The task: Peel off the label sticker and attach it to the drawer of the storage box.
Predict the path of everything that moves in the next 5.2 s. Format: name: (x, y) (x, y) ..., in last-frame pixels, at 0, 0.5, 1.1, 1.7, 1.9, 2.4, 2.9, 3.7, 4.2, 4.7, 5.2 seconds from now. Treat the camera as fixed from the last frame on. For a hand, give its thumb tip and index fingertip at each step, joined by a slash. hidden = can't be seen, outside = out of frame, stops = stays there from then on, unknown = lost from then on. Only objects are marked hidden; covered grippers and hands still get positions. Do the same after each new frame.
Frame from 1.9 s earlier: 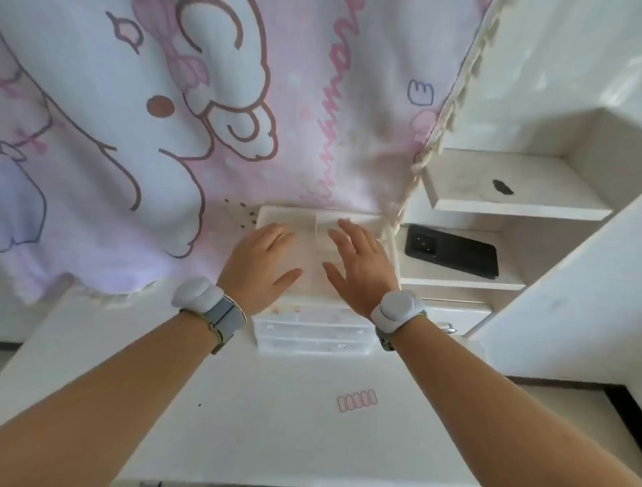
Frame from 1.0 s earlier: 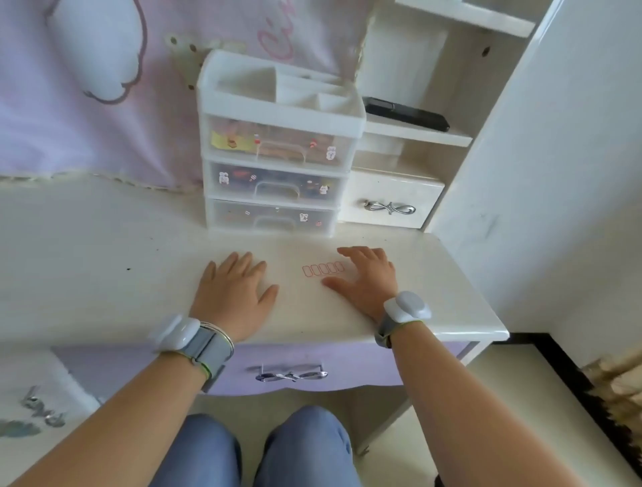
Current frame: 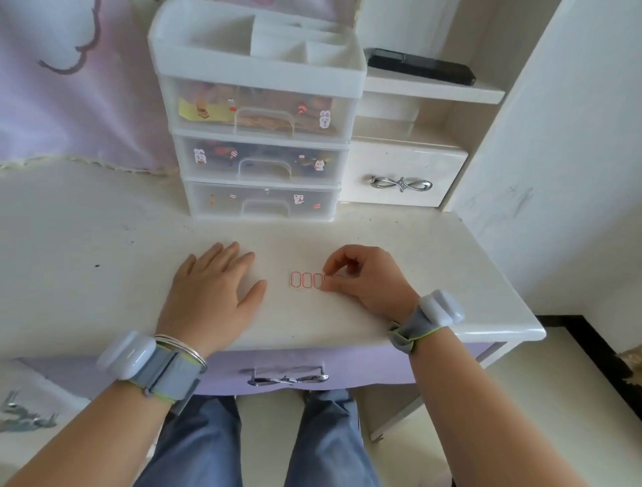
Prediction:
label sheet with yellow backing: (312, 280) (317, 267) (273, 216) (284, 210) (288, 210) (281, 207) (279, 208) (281, 206) (282, 208) (281, 206) (281, 212)
left hand: (263, 281)/(252, 249) (265, 280)/(256, 254) (227, 150)/(235, 163) (282, 199)/(280, 207) (283, 202)/(285, 204) (277, 196)/(281, 197) (278, 194)/(284, 193) (277, 195)/(287, 190) (279, 197)/(288, 187) (278, 197)/(286, 192) (282, 201)/(287, 200)
right hand: (318, 285)/(326, 274) (326, 264)/(314, 260) (288, 192)/(282, 185) (305, 186)/(304, 182) (303, 187)/(300, 184) (304, 188)/(291, 187) (293, 200)/(290, 186) (295, 195)/(288, 200) (288, 205)/(288, 197) (290, 202)/(290, 193) (293, 196)/(292, 195)

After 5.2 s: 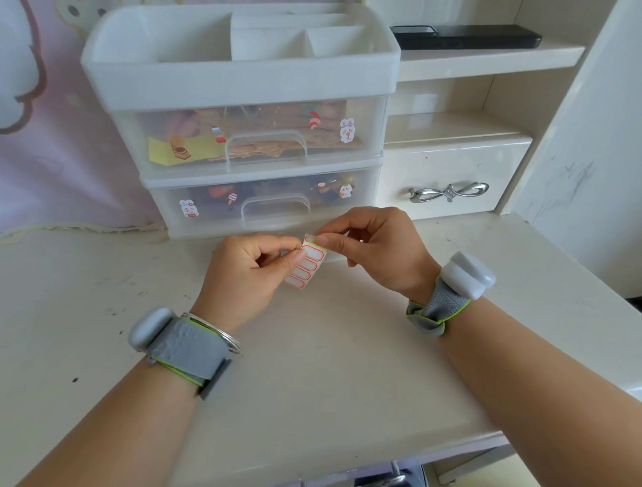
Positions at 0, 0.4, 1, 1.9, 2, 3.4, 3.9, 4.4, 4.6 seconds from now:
label sheet with yellow backing: (306, 264) (305, 303) stops
red-bordered white label sticker: (311, 239) (321, 230) (323, 207) (266, 123) (265, 122) (259, 115) stops
left hand: (304, 248)/(310, 243) (310, 287)/(308, 284) (271, 209)/(268, 221) (204, 100)/(193, 50) (208, 99)/(195, 48) (273, 97)/(207, 61) (229, 101)/(208, 55) (228, 122)/(194, 59) (230, 141)/(201, 79)
right hand: (318, 237)/(316, 236) (330, 224)/(332, 211) (329, 195)/(323, 180) (282, 126)/(288, 127) (282, 125)/(288, 123) (326, 125)/(327, 119) (325, 135)/(324, 130) (288, 194)/(287, 191) (296, 278)/(284, 259)

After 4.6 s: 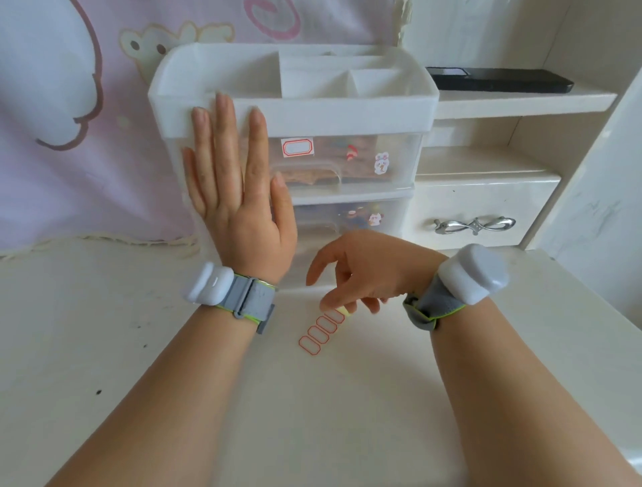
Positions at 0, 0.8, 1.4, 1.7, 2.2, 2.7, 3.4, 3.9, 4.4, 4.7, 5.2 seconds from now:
label sheet with yellow backing: (323, 330) (342, 174) (362, 124) (358, 121) (357, 123) (356, 124) (358, 122) (360, 121) (358, 120) (367, 137) (333, 313)
red-bordered white label sticker: hidden hidden hidden hidden hidden hidden hidden hidden (343, 158) (374, 135) (368, 181)
left hand: (268, 169)/(249, 113) (242, 154)/(241, 126) (313, 162)/(319, 172) (304, 157)/(310, 176) (306, 159)/(311, 178) (306, 158)/(314, 172) (308, 159)/(314, 173) (306, 160)/(314, 169) (309, 157)/(315, 164) (322, 169)/(324, 187) (323, 313)/(322, 321)
right hand: (320, 304)/(309, 284) (350, 199)/(351, 221) (367, 155)/(347, 162) (367, 154)/(371, 149) (340, 178)/(344, 141) (347, 165)/(348, 129) (343, 174)/(344, 139) (345, 173)/(346, 136) (356, 158)/(346, 144) (394, 132)/(377, 123) (386, 174)/(381, 151)

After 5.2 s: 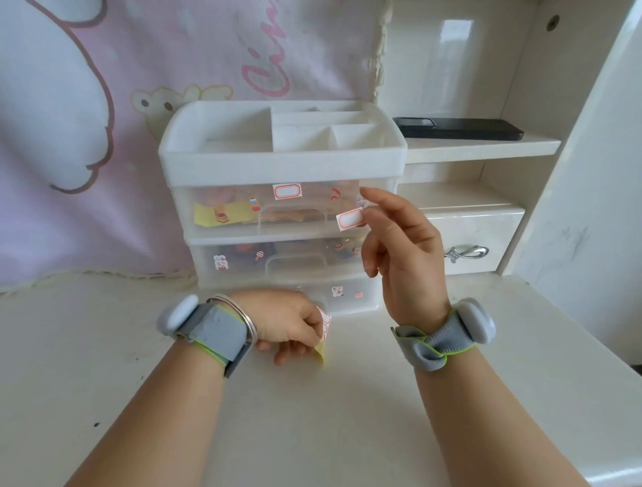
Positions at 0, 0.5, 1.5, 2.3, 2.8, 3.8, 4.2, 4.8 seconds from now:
label sheet with yellow backing: (322, 338) (310, 346) (310, 346) (310, 346) (310, 346) (310, 346) (327, 348) (314, 282)
red-bordered white label sticker: (350, 219) (292, 253) (289, 248) stops
left hand: (314, 340)/(313, 347) (294, 266)/(286, 278) (272, 240)/(257, 261) (287, 236)/(267, 258) (297, 239)/(268, 260) (276, 242)/(258, 267) (276, 241)/(260, 265) (253, 228)/(245, 227)
right hand: (366, 213)/(361, 193) (312, 252)/(323, 252) (305, 249)/(316, 250) (333, 248)/(338, 250) (338, 251)/(339, 253) (311, 348)/(323, 331) (323, 349)/(320, 329) (320, 267)/(337, 276)

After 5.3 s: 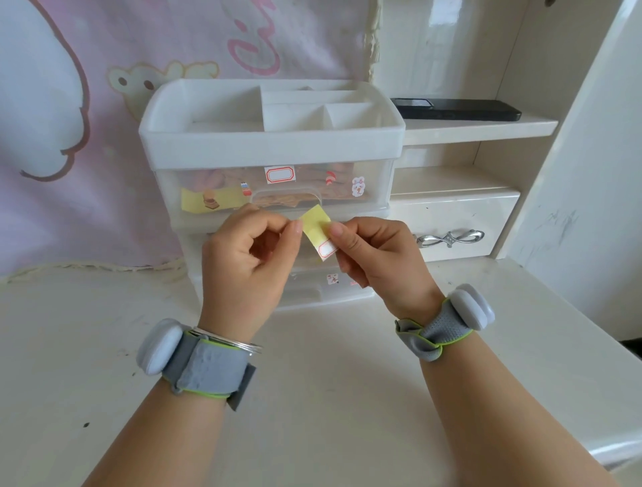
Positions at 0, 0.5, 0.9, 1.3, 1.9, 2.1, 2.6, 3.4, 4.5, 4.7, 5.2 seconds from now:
label sheet with yellow backing: (319, 233) (306, 244) (308, 249) (309, 248) (311, 251) (330, 262) (320, 330) (282, 368) stops
red-bordered white label sticker: hidden hidden hidden hidden (312, 249) (323, 235) (311, 242) (286, 283) (286, 277) (284, 277) (281, 279)
left hand: (295, 218)/(290, 241) (281, 212)/(285, 229) (286, 222)/(291, 245) (286, 223)/(289, 252) (291, 230)/(287, 263) (298, 253)/(300, 274) (315, 311)/(308, 324) (278, 296)/(269, 314) (284, 269)/(264, 308) (282, 269)/(264, 308) (251, 282)/(235, 302)
right hand: (333, 222)/(335, 253) (319, 235)/(330, 237) (322, 248)/(316, 214) (326, 244)/(318, 217) (322, 239)/(317, 212) (334, 227)/(328, 224) (319, 244)/(334, 219) (300, 284)/(326, 287) (291, 271)/(317, 283) (293, 267)/(328, 287) (281, 271)/(308, 310)

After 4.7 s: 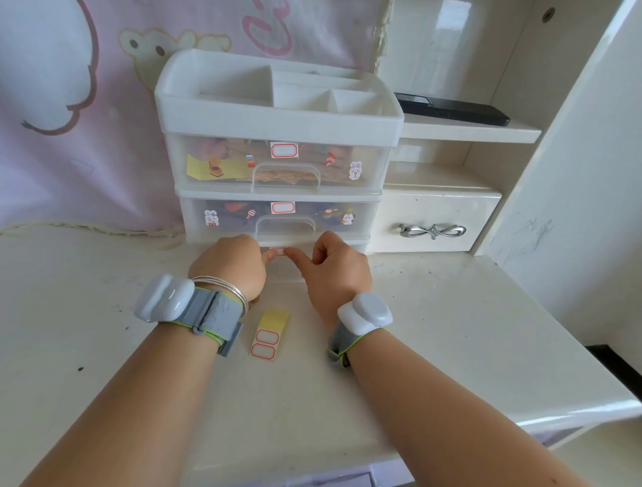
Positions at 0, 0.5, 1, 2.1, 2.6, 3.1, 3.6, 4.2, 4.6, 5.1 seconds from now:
label sheet with yellow backing: (269, 335) (269, 335) (269, 335) (269, 335) (275, 320) (322, 223) (329, 220) (317, 231) (317, 235) (331, 256)
red-bordered white label sticker: hidden hidden hidden hidden hidden hidden hidden hidden (319, 216) (344, 205)
left hand: (276, 244)/(255, 279) (245, 255)/(229, 270) (253, 257)/(234, 275) (253, 262)/(234, 275) (256, 260)/(240, 281) (298, 246)/(298, 247) (317, 237)/(317, 237) (311, 232)/(305, 241) (308, 230)/(300, 238) (320, 260)/(317, 271)
right hand: (288, 242)/(319, 264) (276, 245)/(297, 284) (284, 243)/(292, 282) (274, 300)/(271, 291) (274, 314)/(285, 311) (324, 226)/(321, 225) (338, 212)/(341, 207) (329, 225)/(328, 211) (332, 219)/(329, 214) (358, 200)/(358, 211)

